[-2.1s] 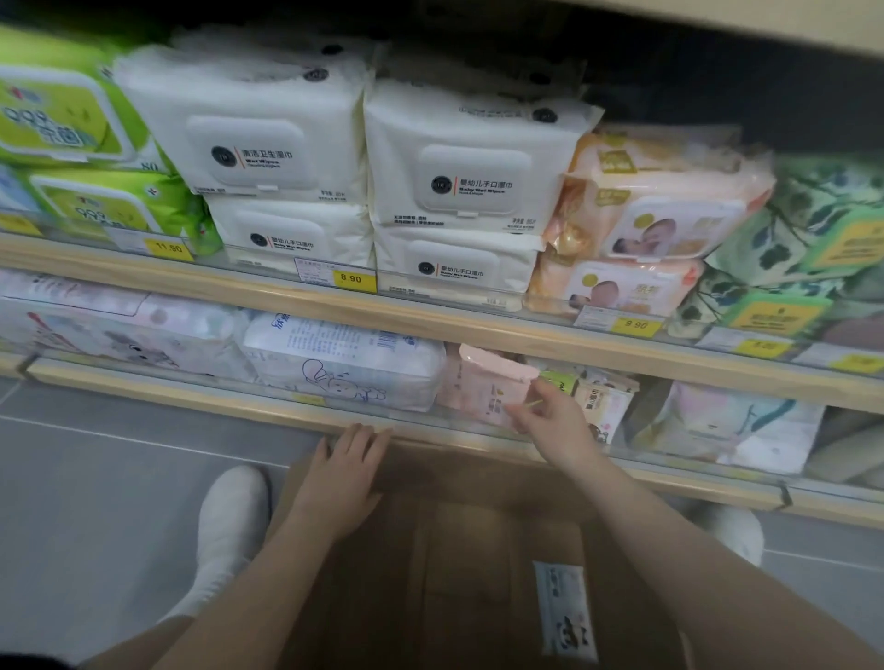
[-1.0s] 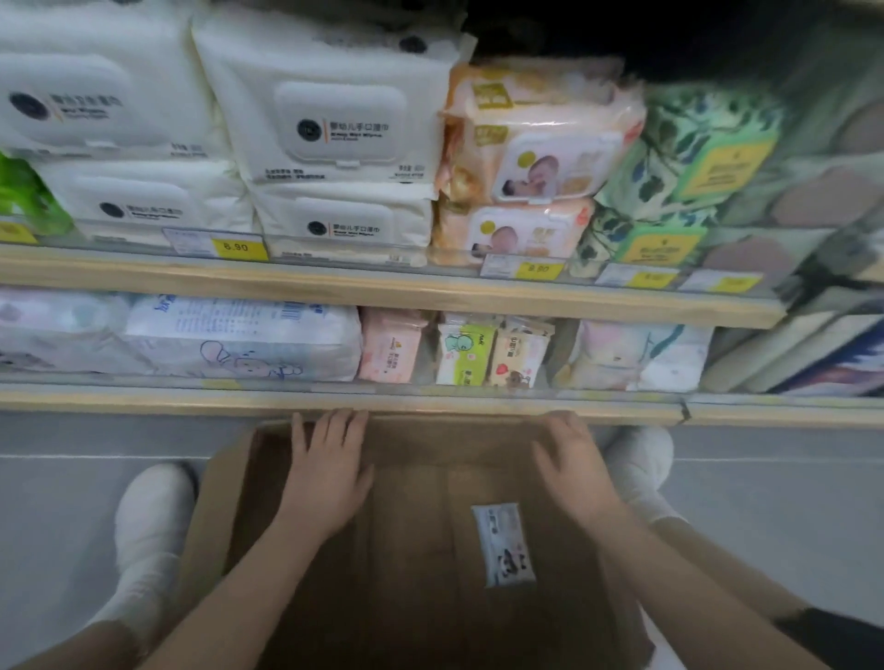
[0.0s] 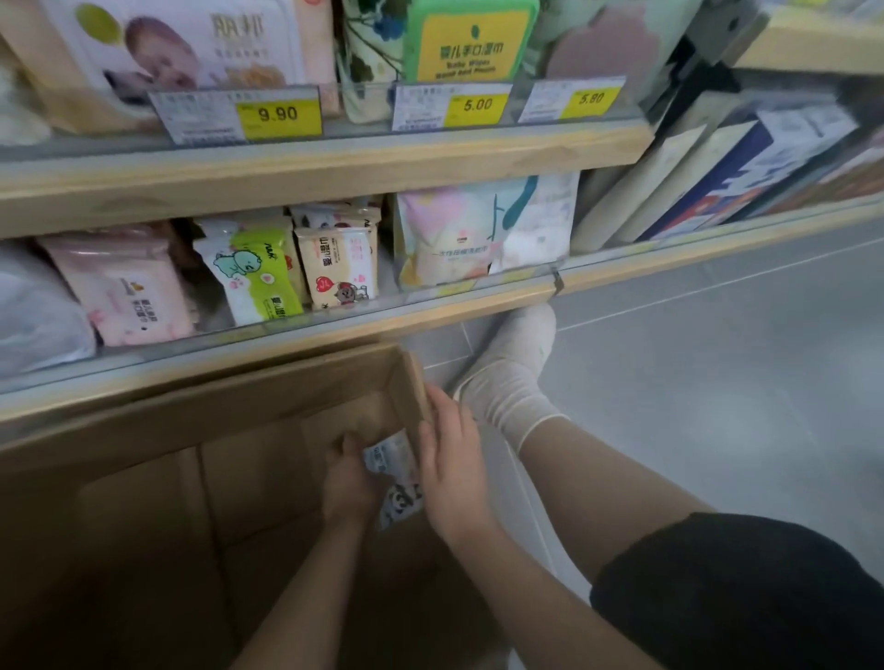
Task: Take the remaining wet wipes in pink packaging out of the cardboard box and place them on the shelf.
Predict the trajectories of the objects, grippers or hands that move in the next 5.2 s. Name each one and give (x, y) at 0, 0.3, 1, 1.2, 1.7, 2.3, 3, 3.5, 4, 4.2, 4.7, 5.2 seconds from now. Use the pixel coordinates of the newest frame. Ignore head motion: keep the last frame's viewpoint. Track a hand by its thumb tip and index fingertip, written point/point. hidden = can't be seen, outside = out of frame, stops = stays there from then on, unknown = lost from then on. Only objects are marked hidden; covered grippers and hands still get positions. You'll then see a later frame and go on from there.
small blue panda wipes pack: (395, 478) (360, 469) (329, 398) (344, 320) (334, 270) (327, 268) (340, 259) (348, 252) stops
left hand: (392, 479)/(359, 446) (359, 478)/(340, 464) (317, 385)/(296, 367) (273, 394)/(230, 339) (230, 405)/(215, 385) (273, 344)/(257, 316) (344, 288)/(324, 257) (346, 284)/(307, 232) (336, 277)/(306, 225) (331, 267)/(309, 224) (336, 254)/(293, 210) (341, 271)/(312, 219)
right hand: (421, 419)/(421, 382) (423, 418)/(425, 379) (333, 397)/(339, 377) (362, 317)/(361, 306) (356, 264)/(369, 279) (368, 275)/(381, 265) (351, 275)/(365, 245) (362, 257)/(368, 227) (362, 256)/(354, 224) (363, 250)/(362, 205) (358, 248)/(378, 209) (364, 265)/(360, 217)

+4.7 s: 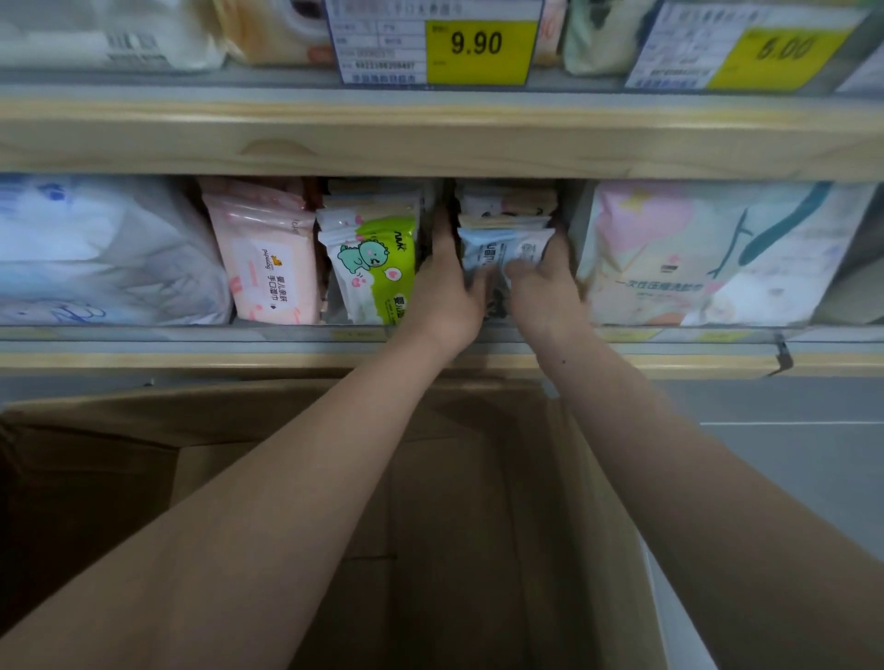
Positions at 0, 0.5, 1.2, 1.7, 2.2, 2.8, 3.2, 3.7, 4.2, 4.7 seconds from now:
small pink wet wipes pack: (268, 264) (268, 264) (268, 264) (268, 264) (273, 265) (299, 258) (272, 257) (285, 275) stops
small green dinosaur wipes pack: (370, 267) (370, 267) (388, 260) (403, 263) (388, 261) stops
left hand: (486, 262)/(449, 205) (488, 283)/(469, 217) (380, 275)/(368, 237) (391, 249)/(373, 220) (264, 312)/(240, 282) (276, 335)/(257, 285) (212, 319)/(220, 290) outside unknown
right hand: (515, 259)/(548, 217) (518, 281)/(525, 223) (382, 263)/(418, 210) (411, 239)/(429, 221) (358, 285)/(356, 249) (297, 244)/(300, 244) (303, 267)/(320, 230) outside unknown

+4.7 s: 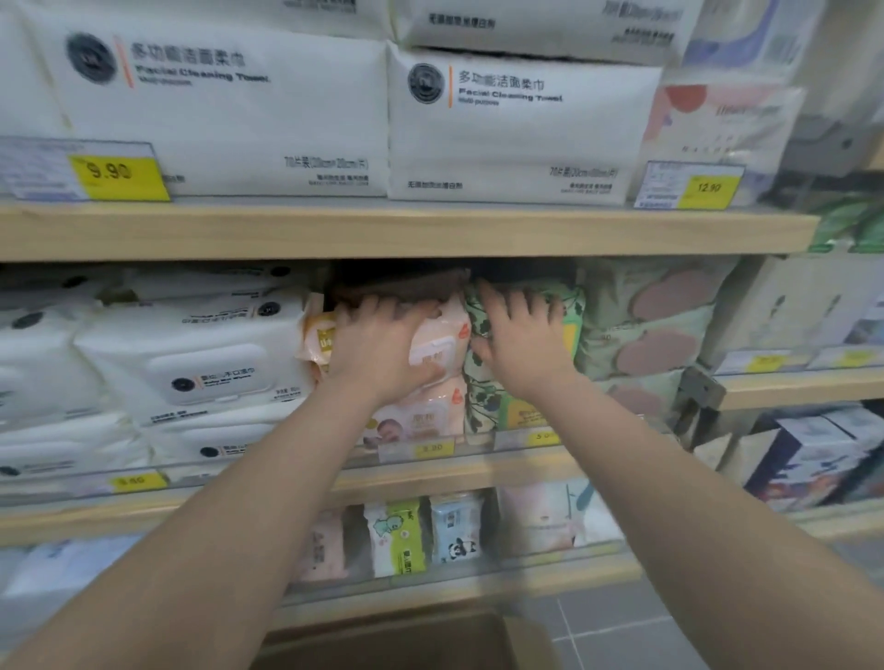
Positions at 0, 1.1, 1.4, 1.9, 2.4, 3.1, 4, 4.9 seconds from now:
left hand: (446, 361)/(434, 296) (292, 330)/(261, 297) (460, 332)/(439, 286) (448, 335)/(433, 287) (456, 341)/(436, 284) (189, 427)/(98, 350) outside (36, 416)/outside
right hand: (475, 332)/(488, 276) (363, 351)/(371, 285) (477, 352)/(494, 282) (480, 349)/(500, 284) (471, 350)/(496, 280) (181, 371)/(208, 299) outside/(4, 300) (144, 380)/(169, 315)

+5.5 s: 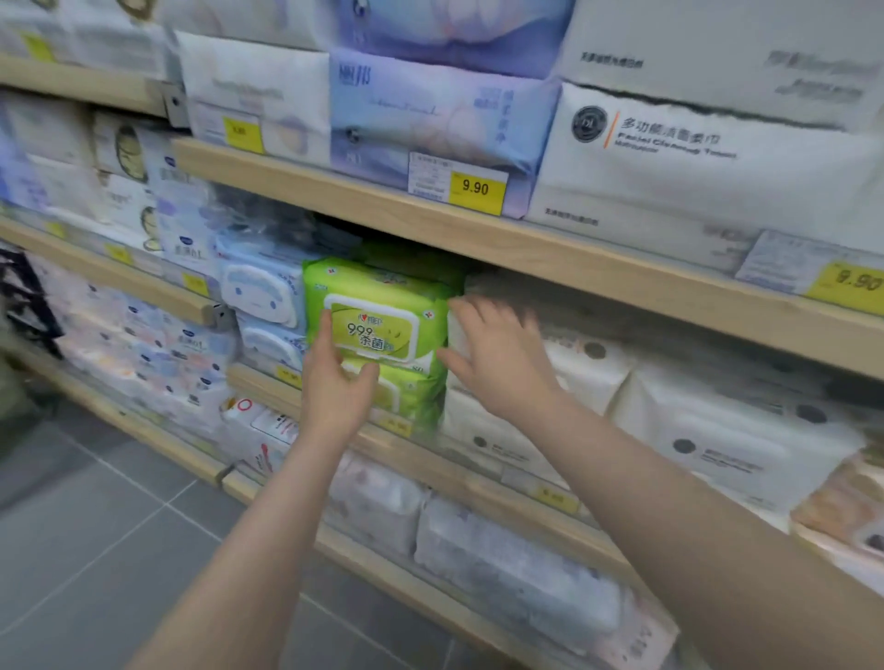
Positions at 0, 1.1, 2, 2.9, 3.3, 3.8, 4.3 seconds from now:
left hand: (378, 357)/(331, 303) (462, 339)/(466, 297) (751, 486)/(813, 426) outside outside outside outside/(839, 641)
right hand: (439, 344)/(451, 294) (509, 373)/(544, 342) outside outside outside outside outside

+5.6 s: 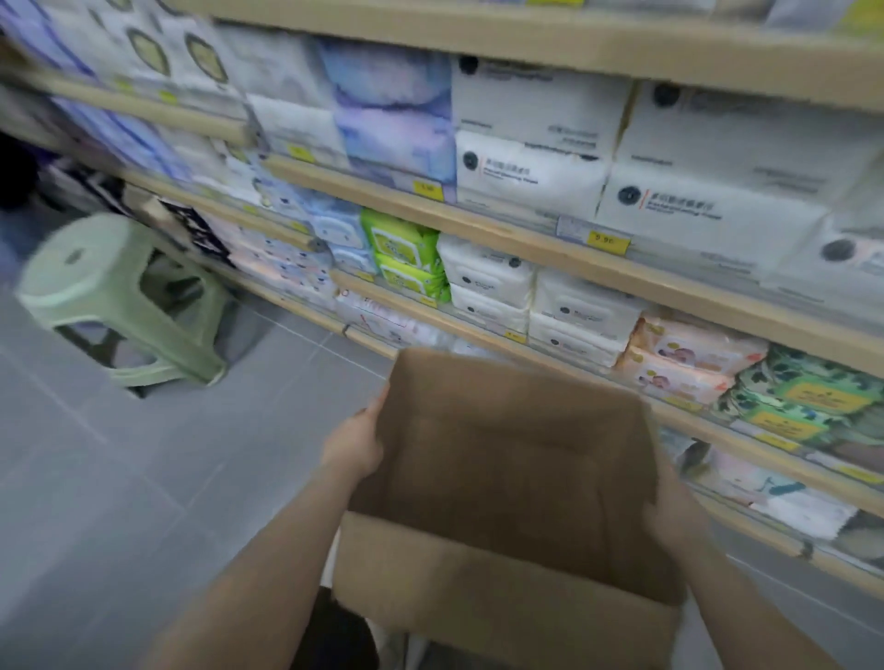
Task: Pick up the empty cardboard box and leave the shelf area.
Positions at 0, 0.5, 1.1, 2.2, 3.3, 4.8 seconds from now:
open brown cardboard box: (508, 504) (410, 478) (127, 474) outside outside outside
left hand: (372, 435)/(383, 377) (124, 494)/(116, 392) outside outside outside outside
right hand: (655, 505)/(657, 434) (558, 385)/(532, 312) (181, 321)/(146, 265) outside outside outside

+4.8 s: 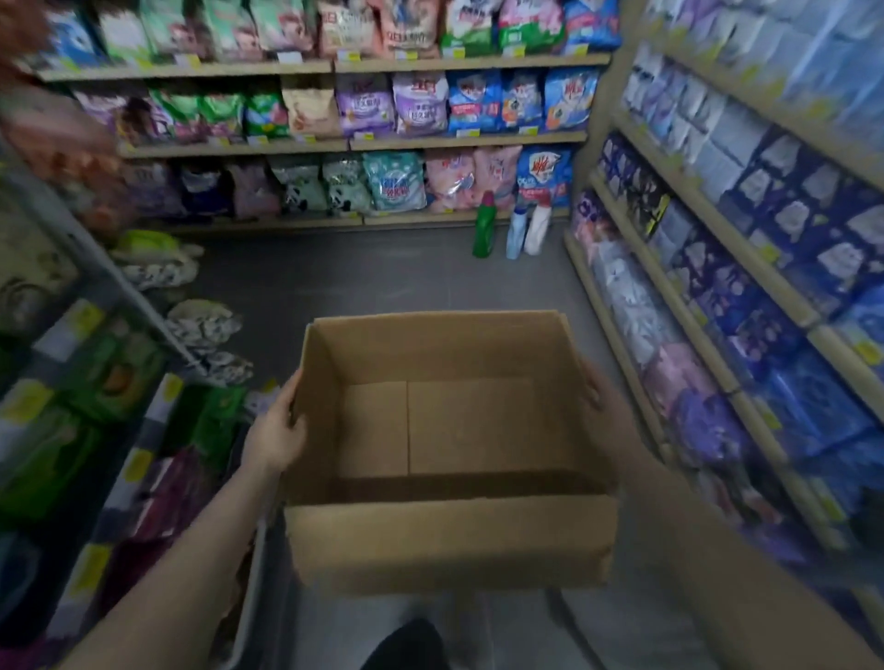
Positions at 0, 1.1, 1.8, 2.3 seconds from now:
open brown cardboard box: (449, 445) (554, 194) (529, 183) (512, 249)
left hand: (303, 410)/(299, 363) (482, 173)/(481, 157) (472, 176)/(474, 165) (470, 243)/(467, 236)
right hand: (577, 393)/(577, 366) (631, 174)/(635, 157) (579, 171)/(582, 167) (556, 249)/(558, 243)

